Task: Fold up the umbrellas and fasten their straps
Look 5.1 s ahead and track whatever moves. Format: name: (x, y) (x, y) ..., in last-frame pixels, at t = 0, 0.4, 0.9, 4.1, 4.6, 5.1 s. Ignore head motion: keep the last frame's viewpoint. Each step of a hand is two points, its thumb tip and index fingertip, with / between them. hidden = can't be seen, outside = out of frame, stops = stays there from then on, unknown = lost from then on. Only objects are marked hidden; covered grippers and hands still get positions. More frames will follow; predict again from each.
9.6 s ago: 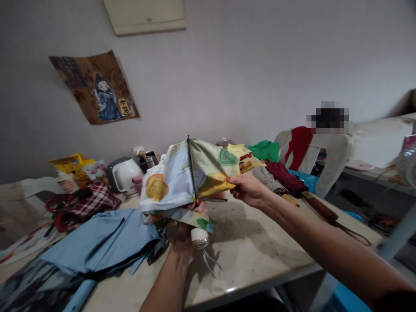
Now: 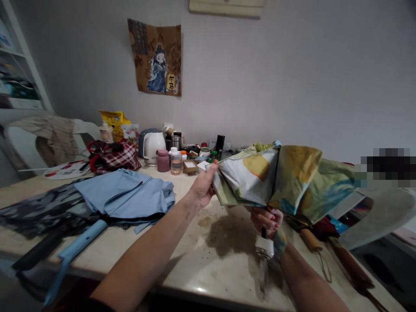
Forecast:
yellow-green floral folding umbrella: (276, 185) (277, 184) (286, 182) hidden (308, 222) (296, 194)
left hand: (219, 162)/(219, 168) (228, 178)/(224, 183) (236, 186)/(233, 188) (210, 166)/(213, 148) (225, 195)/(223, 183) (223, 177)/(219, 182)
right hand: (270, 210)/(272, 218) (269, 207)/(273, 216) (281, 206)/(285, 214) unknown

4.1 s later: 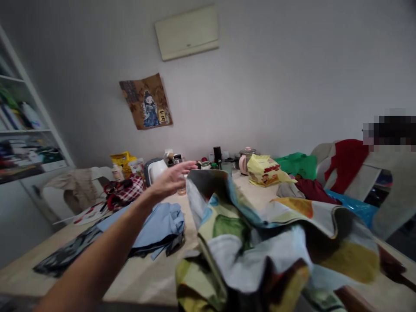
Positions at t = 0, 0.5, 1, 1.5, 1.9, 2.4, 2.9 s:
yellow-green floral folding umbrella: hidden (288, 212) (277, 188) (267, 185) (267, 184) (266, 184) (275, 180)
left hand: (194, 184)/(196, 167) (214, 205)/(214, 194) (214, 189)/(212, 194) (232, 206)/(226, 201) (231, 206)/(226, 199) (230, 200)/(226, 198) (228, 200)/(227, 198)

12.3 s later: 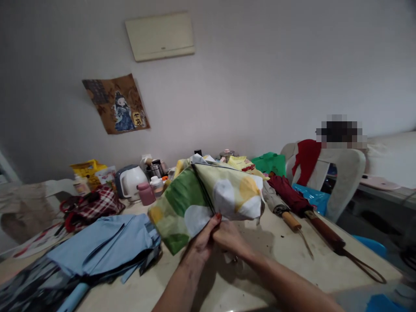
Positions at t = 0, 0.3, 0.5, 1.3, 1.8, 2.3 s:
yellow-green floral folding umbrella: (205, 201) (180, 195) (176, 198) (192, 200) (195, 202) (187, 201)
left hand: (220, 213)/(218, 212) (199, 203)/(196, 212) (195, 206)/(190, 211) (202, 217)/(197, 222) (199, 220)/(198, 233) unknown

